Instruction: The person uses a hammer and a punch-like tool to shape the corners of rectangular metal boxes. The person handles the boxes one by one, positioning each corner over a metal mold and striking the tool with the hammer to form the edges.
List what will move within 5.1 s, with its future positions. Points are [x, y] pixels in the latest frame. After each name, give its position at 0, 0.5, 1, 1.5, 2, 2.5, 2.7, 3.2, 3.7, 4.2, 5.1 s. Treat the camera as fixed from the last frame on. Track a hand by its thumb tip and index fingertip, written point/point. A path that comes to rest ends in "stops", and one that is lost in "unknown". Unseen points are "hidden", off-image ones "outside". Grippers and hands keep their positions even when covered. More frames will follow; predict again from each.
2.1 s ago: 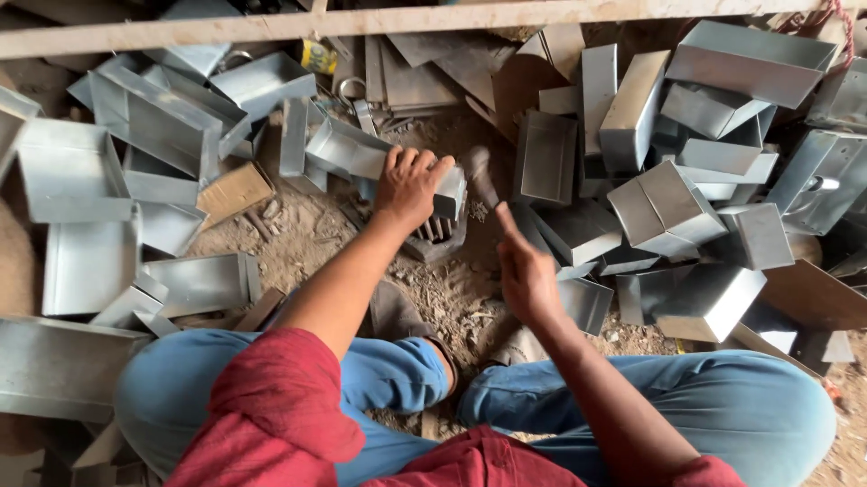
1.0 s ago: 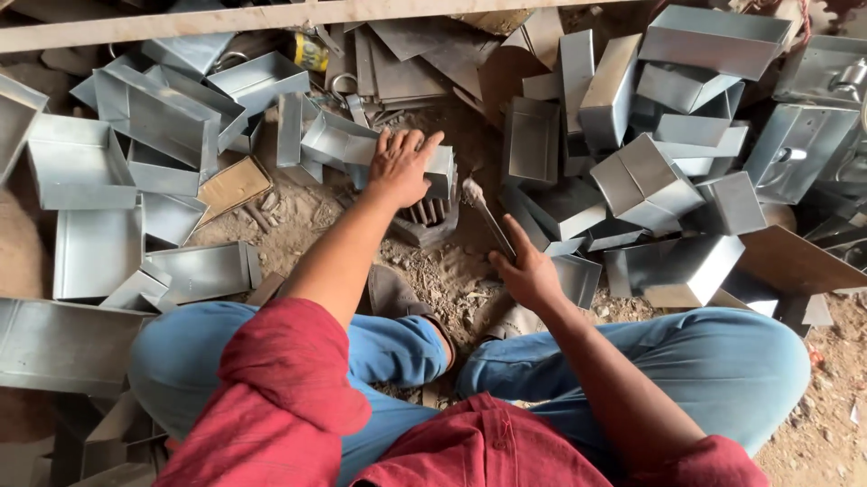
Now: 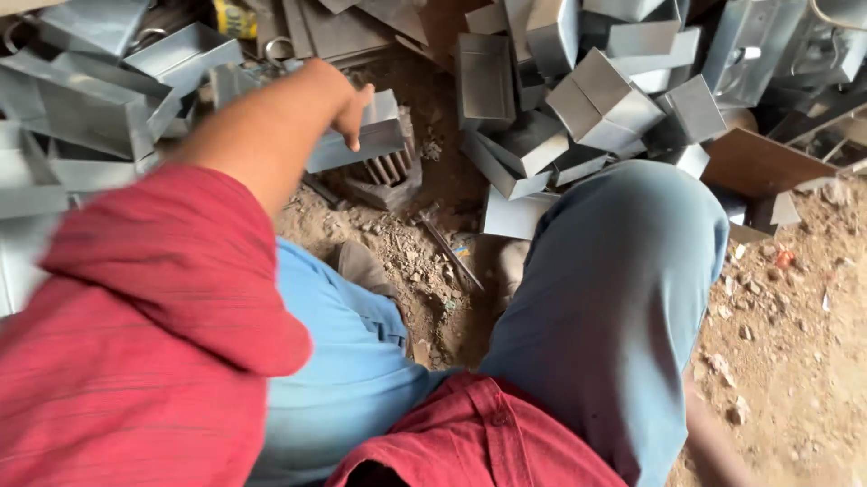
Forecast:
ball-peen hammer: [446, 248] [446, 248] [446, 248] [446, 248] [446, 248] [446, 248] [437, 217] [436, 222] [434, 228] [436, 178] [418, 66]
rectangular sheet-metal box: [355, 133] [344, 155] [305, 191] [350, 123] [351, 124] [349, 119] [351, 115] [361, 140] [354, 147] [350, 136] [346, 141]
left hand: [348, 149]/[369, 80] [356, 169]/[370, 99] [318, 206]/[355, 167] [363, 137]/[365, 91] [376, 127]/[359, 88] [370, 130]/[364, 70] [369, 130]/[365, 78] [360, 103]/[358, 97] [349, 115]/[346, 99] [385, 154]/[375, 149] [378, 125]/[369, 120]
right hand: [688, 249]/[666, 208] [607, 240]/[591, 214] [581, 223]/[568, 201] [573, 212]/[562, 192] [539, 206]/[528, 181] [461, 275]/[469, 271] [446, 268]/[448, 265] [456, 267]/[455, 258] [446, 275]/[455, 263] [443, 218]/[441, 228] [459, 135]/[459, 160]

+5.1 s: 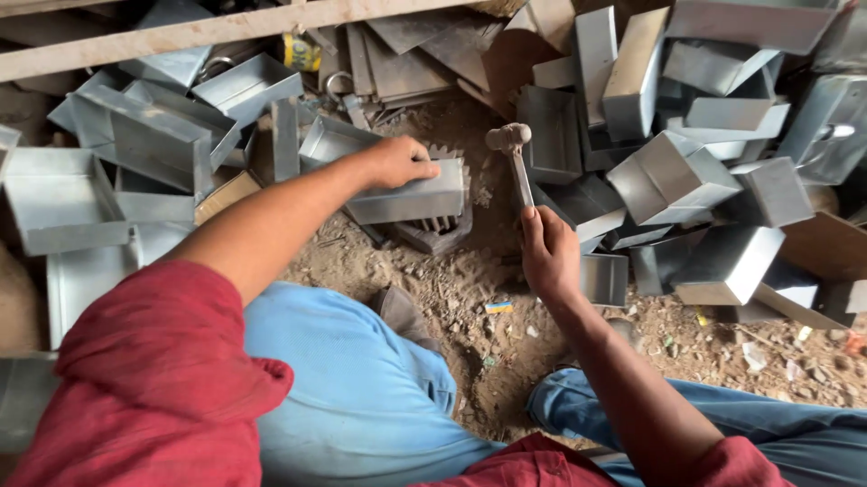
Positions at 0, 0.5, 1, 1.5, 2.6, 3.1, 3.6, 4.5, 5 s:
ball-peen hammer: [522, 183] [571, 133] [565, 92] [487, 147] [538, 163] [570, 265] [563, 256] [568, 311] [570, 250]
rectangular sheet-metal box: [406, 192] [436, 135] [461, 143] [457, 138] [405, 166] [408, 180] [397, 178] [583, 146] [674, 125]
left hand: [440, 180]/[430, 172] [440, 144]/[437, 130] [468, 161]/[448, 162] [464, 159]/[443, 160] [420, 161]/[421, 135] [444, 191]/[430, 180] [369, 149]/[372, 152] [580, 70]/[588, 75] [515, 133]/[509, 107]
right hand: [529, 208]/[524, 229] [575, 173]/[562, 197] [568, 177]/[587, 119] [512, 193]/[500, 142] [562, 196]/[545, 153] [582, 281]/[554, 252] [581, 271]/[555, 243] [585, 334]/[549, 313] [592, 283]/[563, 254]

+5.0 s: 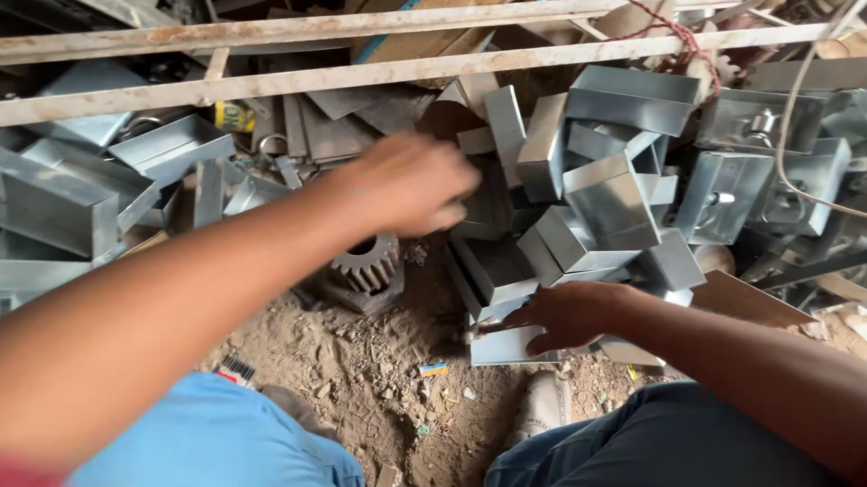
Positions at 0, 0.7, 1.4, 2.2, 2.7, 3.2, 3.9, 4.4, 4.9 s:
ball-peen hammer: [508, 325] [496, 292] [471, 314] [469, 316] [469, 308] [472, 314] stops
rectangular sheet-metal box: hidden hidden hidden hidden outside [195, 219] [349, 236] [351, 236] [285, 186]
left hand: [451, 217]/[444, 192] [200, 282]/[206, 261] [163, 372]/[137, 370] outside outside [211, 232]/[196, 229] [386, 243]/[354, 248] [368, 282]/[374, 277] [262, 151]/[254, 179]
right hand: [532, 355]/[505, 323] [512, 301]/[493, 278] [490, 323]/[470, 305] stops

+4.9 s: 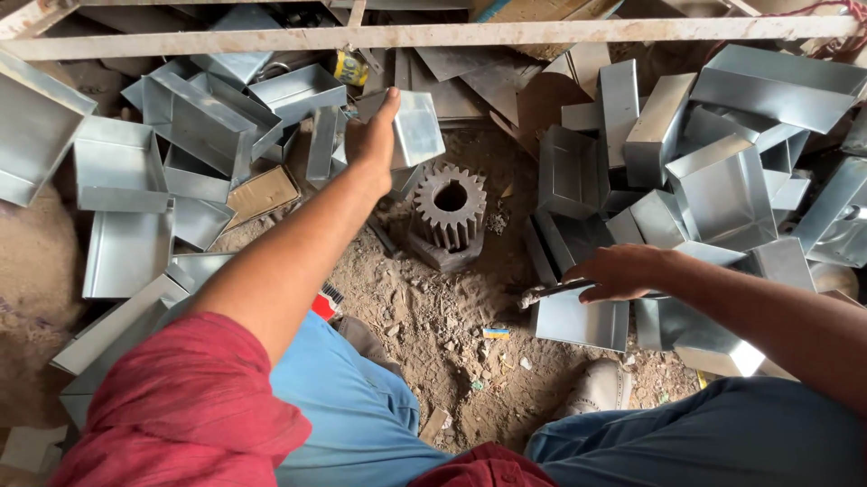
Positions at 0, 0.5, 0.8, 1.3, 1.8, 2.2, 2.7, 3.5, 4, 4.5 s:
ball-peen hammer: [566, 287] [566, 289] [566, 287] [566, 287] [563, 288] [563, 286] [558, 282] [550, 143] [546, 136] [571, 119]
rectangular sheet-metal box: [404, 133] [429, 163] [460, 172] [462, 192] [461, 190] [451, 190] [456, 175] [458, 186] [462, 188] [469, 191]
left hand: [393, 94]/[376, 123] [424, 164]/[388, 165] [460, 195]/[462, 157] [466, 236]/[477, 228] [432, 171]/[426, 133] [417, 184]/[415, 182] [427, 173]/[406, 137] [428, 181]/[423, 160] [430, 186]/[424, 165] [437, 190]/[427, 154]
right hand: [580, 304]/[563, 281] [577, 306]/[561, 283] [581, 304]/[565, 282] [581, 305]/[565, 283] [578, 306]/[560, 283] [577, 302]/[559, 281] [575, 293]/[572, 283] [558, 173]/[573, 185] [564, 176]/[579, 186] [594, 153]/[597, 176]

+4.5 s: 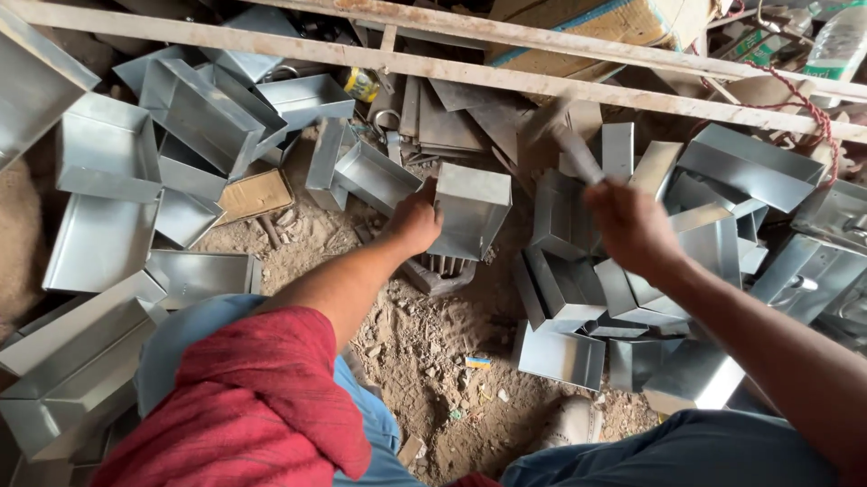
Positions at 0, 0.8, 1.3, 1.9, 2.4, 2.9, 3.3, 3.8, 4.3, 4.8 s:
ball-peen hammer: [581, 158] [566, 175] [541, 175] [516, 185] [568, 186] [511, 268] [507, 253] [492, 270] [440, 286] [505, 251]
rectangular sheet-metal box: [469, 211] [466, 182] [491, 185] [496, 192] [443, 215] [445, 221] [445, 210] [445, 203] [444, 210] [471, 208]
left hand: [438, 206]/[432, 170] [441, 184]/[433, 175] [465, 202]/[456, 179] [464, 204]/[456, 182] [447, 183]/[451, 178] [449, 189]/[452, 190] [449, 187]/[450, 182] [480, 221]/[466, 165] [484, 186]/[461, 194] [495, 191]/[469, 200]
right hand: [599, 192]/[597, 213] [585, 206]/[594, 222] [556, 203]/[562, 224] [537, 221]/[539, 241] [574, 221]/[577, 245] [544, 283]/[551, 285] [531, 282]/[542, 282] [516, 294]/[525, 286] [453, 306]/[456, 304] [510, 275]/[504, 285]

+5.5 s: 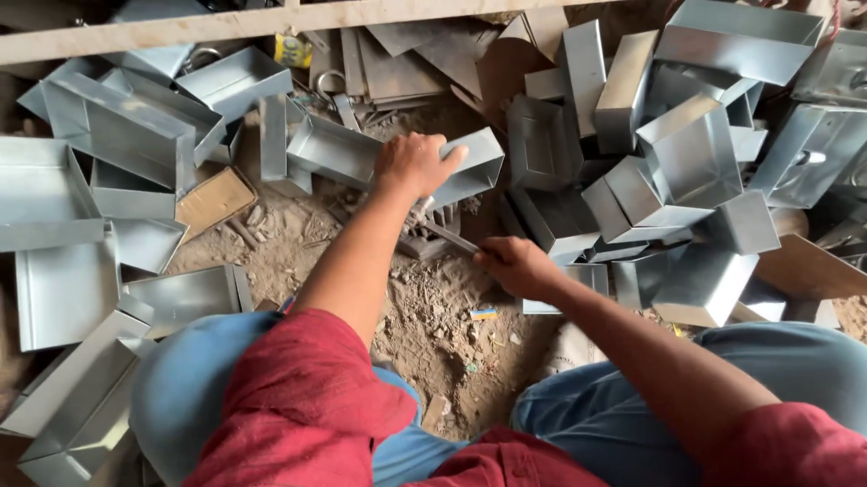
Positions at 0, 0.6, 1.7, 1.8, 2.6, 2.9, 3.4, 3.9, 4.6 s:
ball-peen hammer: [451, 237] [429, 245] [482, 222] [496, 240] [543, 137] [521, 154] [511, 145] [494, 171] [517, 149]
rectangular sheet-metal box: [447, 170] [416, 185] [429, 181] [425, 186] [414, 191] stops
left hand: [465, 146]/[441, 154] [452, 182]/[426, 152] [445, 152]/[431, 169] [448, 154]/[440, 162] [440, 157]/[431, 171] [439, 157]/[429, 173] [430, 152]/[422, 163] [436, 148]/[427, 160] [455, 162]/[438, 147]
right hand: [477, 258]/[480, 258] [453, 271]/[460, 277] [502, 247]/[515, 255] [520, 248]/[531, 268] [558, 172]/[546, 212] [543, 180]/[546, 226] [527, 180]/[527, 220] [509, 191]/[521, 231] [527, 178]/[530, 224]

